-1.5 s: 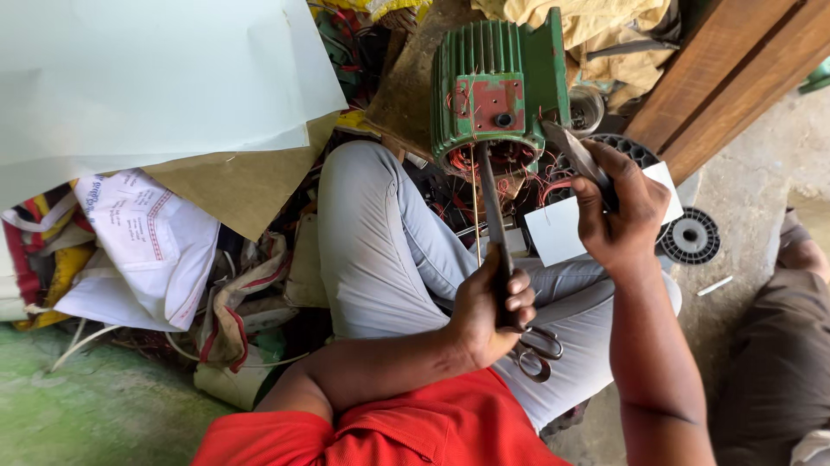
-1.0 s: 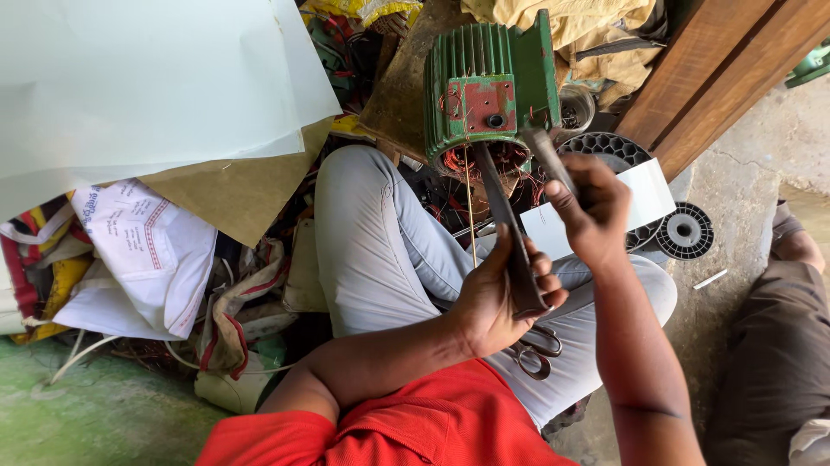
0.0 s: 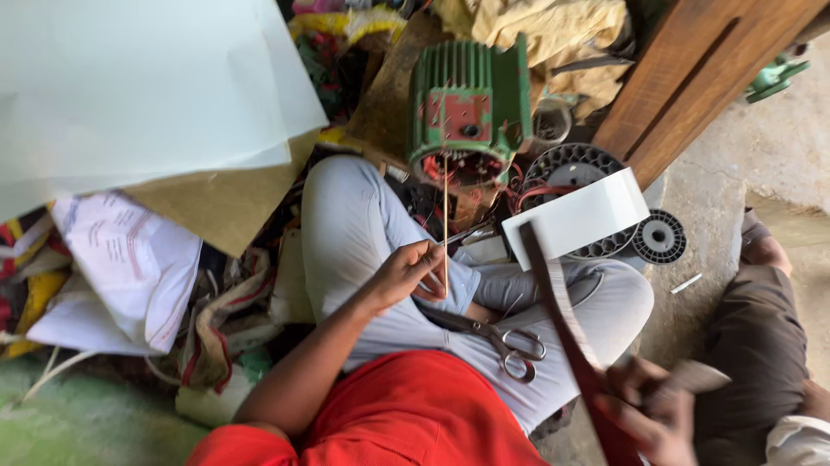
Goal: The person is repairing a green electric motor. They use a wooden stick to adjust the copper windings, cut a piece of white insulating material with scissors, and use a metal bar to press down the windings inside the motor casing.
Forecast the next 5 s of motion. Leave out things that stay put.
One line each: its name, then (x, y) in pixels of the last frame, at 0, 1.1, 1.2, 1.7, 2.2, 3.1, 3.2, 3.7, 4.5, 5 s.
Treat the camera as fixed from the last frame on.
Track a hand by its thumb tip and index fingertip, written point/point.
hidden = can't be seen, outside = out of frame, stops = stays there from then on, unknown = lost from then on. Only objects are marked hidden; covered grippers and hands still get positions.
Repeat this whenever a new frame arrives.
thin wooden stick: (446, 223) (482, 275) (485, 285) (501, 282) (566, 216) (620, 230) (602, 231) (588, 260) (584, 261) (569, 259)
left hand: (439, 255)/(444, 272) (485, 361)/(481, 363) (484, 367)/(483, 368) (500, 389)/(499, 385) (472, 375)/(493, 358) (465, 59)/(447, 49) stops
right hand: (602, 406)/(642, 405) (592, 348)/(604, 342) (584, 352)/(600, 342) (662, 296)/(662, 295) (592, 220)/(582, 207) (611, 260)/(627, 222) (606, 262)/(614, 229) (522, 199)/(500, 150) (513, 193)/(495, 156) (508, 185)/(492, 155)

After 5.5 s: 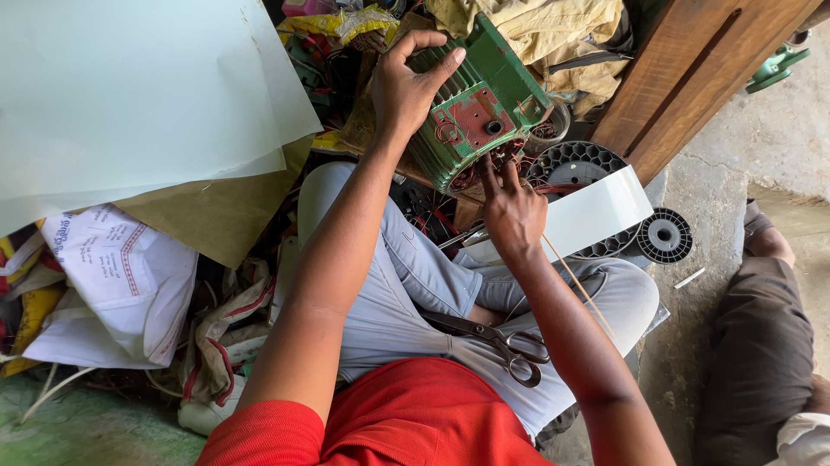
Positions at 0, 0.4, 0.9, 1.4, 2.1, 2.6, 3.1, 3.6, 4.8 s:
thin wooden stick: (558, 256) (561, 254) (567, 257) (560, 255) (561, 252) (561, 250) (565, 262) (555, 267) (535, 235)
right hand: (497, 187)/(488, 152) (498, 189)/(486, 152) (501, 186)/(484, 154) (490, 180)/(480, 153) (483, 178)/(482, 152) (494, 183)/(487, 148) (488, 176)/(485, 163) (501, 206)/(495, 160) (490, 186)/(487, 149)

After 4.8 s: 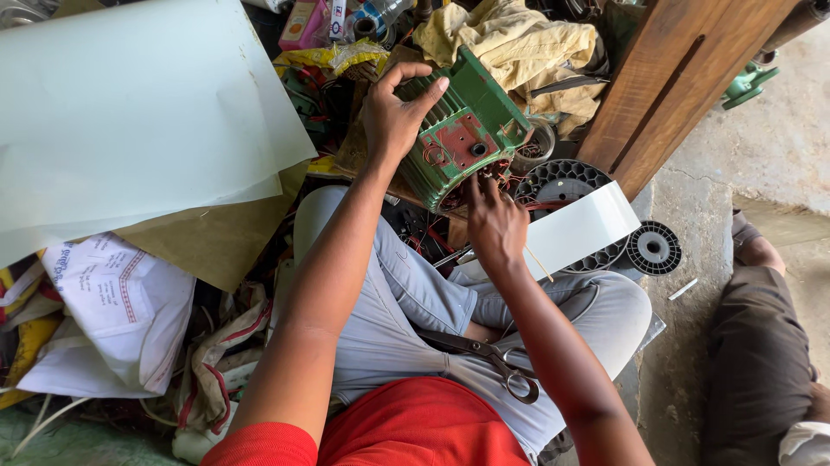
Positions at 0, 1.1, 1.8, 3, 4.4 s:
thin wooden stick: (528, 250) (477, 248) (477, 248) (477, 248) hidden
long flat metal bar: hidden hidden (706, 357) (504, 336) (489, 275)
short metal chisel blade: hidden hidden hidden (569, 343) (507, 320)
left hand: (445, 83)/(428, 76) (452, 74)/(443, 64) (506, 391)/(521, 364) (507, 335)/(506, 332) (479, 303)/(514, 315)
right hand: (482, 205)/(478, 170) (616, 338)/(634, 348) (715, 347)/(726, 330) (542, 355)/(551, 333) (492, 327)/(500, 321)

